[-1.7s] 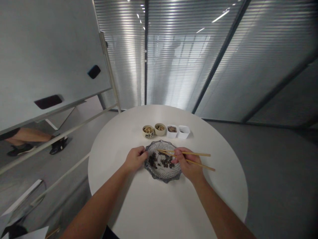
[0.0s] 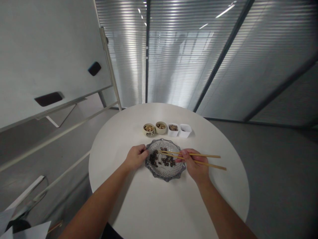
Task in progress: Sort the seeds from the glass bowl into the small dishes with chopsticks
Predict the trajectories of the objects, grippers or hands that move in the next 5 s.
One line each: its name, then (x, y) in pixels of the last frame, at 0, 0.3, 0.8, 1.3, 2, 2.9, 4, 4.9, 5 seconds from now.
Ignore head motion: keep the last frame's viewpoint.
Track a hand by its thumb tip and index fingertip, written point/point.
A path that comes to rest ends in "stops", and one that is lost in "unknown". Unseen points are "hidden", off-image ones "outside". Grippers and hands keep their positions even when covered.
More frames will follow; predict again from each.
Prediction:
pair of wooden chopsticks: (192, 157) (191, 157) (189, 158) (196, 160) (189, 163) (191, 163) (216, 136) (204, 157) (204, 157)
small dark seed: hidden hidden hidden hidden hidden (160, 151) (183, 130) hidden hidden
right hand: (182, 150)/(180, 153) (181, 151)/(179, 153) (180, 152)/(178, 153) (185, 153)/(183, 154) (180, 156)/(177, 160) (182, 156)/(179, 160) (211, 128)/(208, 131) (195, 150)/(194, 155) (195, 150)/(193, 155)

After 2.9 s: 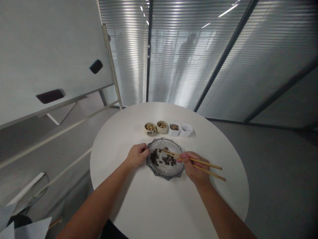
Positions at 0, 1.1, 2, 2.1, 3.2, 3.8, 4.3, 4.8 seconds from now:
pair of wooden chopsticks: (192, 162) (218, 136) (205, 156) (205, 156) (215, 159) (206, 160) (206, 163) (231, 140)
small dark seed: (161, 150) (184, 129) hidden hidden hidden hidden hidden hidden
small dark seed: hidden hidden hidden hidden hidden (168, 154) (168, 154) (183, 128)
right hand: (183, 155)/(180, 159) (213, 128)/(209, 131) (197, 150)/(195, 154) (196, 150)/(194, 154) (204, 150)/(201, 153) (196, 152)/(195, 156) (195, 154)/(193, 158) (221, 130)/(216, 135)

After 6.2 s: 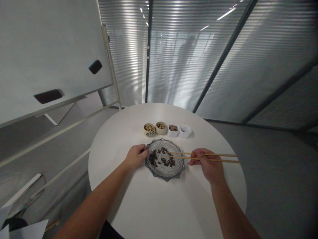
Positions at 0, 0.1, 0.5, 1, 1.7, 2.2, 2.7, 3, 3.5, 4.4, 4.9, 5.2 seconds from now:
pair of wooden chopsticks: (203, 157) (204, 157) (202, 158) (202, 160) (202, 160) (197, 157) (198, 156) (199, 157) (196, 165) (196, 164) (189, 167) (188, 167)
right hand: (196, 149)/(193, 153) (196, 149)/(193, 152) (193, 149)/(190, 153) (190, 152)/(188, 156) (192, 152)/(189, 155) (187, 150)/(184, 153) (191, 147)/(189, 150) (193, 151)/(189, 154) (187, 157)/(184, 163) (190, 157)/(186, 160) (179, 160)/(177, 166) (178, 161)/(175, 166)

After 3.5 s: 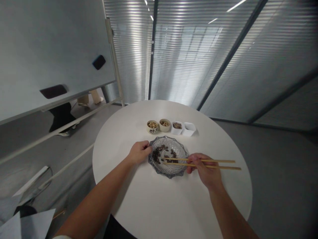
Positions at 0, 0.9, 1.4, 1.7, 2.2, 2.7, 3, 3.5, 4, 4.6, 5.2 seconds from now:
pair of wooden chopsticks: (201, 163) (201, 162) (194, 165) (192, 166) (190, 168) (191, 168) (204, 163) (226, 138) (211, 147) (189, 158) (193, 160)
small dark seed: hidden hidden hidden hidden hidden (157, 156) (161, 149) (190, 125) hidden hidden hidden
right hand: (192, 155)/(188, 161) (195, 155)/(190, 158) (184, 158)/(181, 164) (182, 159)/(179, 164) (177, 160)/(176, 165) (180, 158)/(177, 164) (198, 151)/(191, 156) (222, 128)/(217, 133) (210, 139)/(200, 144) (180, 150)/(176, 156) (184, 152)/(178, 158)

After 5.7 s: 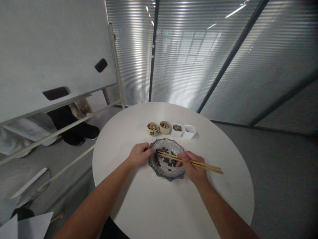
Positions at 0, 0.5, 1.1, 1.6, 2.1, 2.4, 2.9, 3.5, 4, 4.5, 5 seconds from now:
pair of wooden chopsticks: (190, 162) (190, 163) (181, 176) (186, 177) (210, 158) (209, 156) (198, 154) (192, 159) (204, 157) (208, 160) (204, 165)
right hand: (182, 153)/(178, 160) (182, 155)/(178, 161) (171, 168)/(170, 173) (175, 169)/(172, 172) (195, 149)/(194, 153) (194, 148)/(193, 152) (188, 147)/(187, 152) (187, 152)/(183, 159) (202, 147)/(194, 156) (199, 150)/(196, 158) (199, 155)/(192, 162)

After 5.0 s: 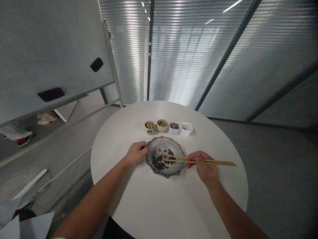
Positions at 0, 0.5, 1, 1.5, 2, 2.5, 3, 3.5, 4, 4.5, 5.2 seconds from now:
pair of wooden chopsticks: (199, 161) (192, 162) (194, 165) (199, 169) (229, 159) (219, 136) (205, 166) (195, 165) (193, 162) (194, 165) (199, 162)
small dark seed: hidden hidden (158, 160) (158, 157) (179, 136) (187, 124) hidden hidden hidden hidden hidden
right hand: (195, 152)/(189, 159) (188, 152)/(183, 161) (191, 156)/(185, 164) (196, 159)/(188, 166) (231, 147)/(214, 153) (222, 128)/(212, 133) (197, 160)/(194, 165) (189, 157)/(186, 165) (187, 153)/(184, 162) (191, 155)/(185, 165) (195, 153)/(191, 162)

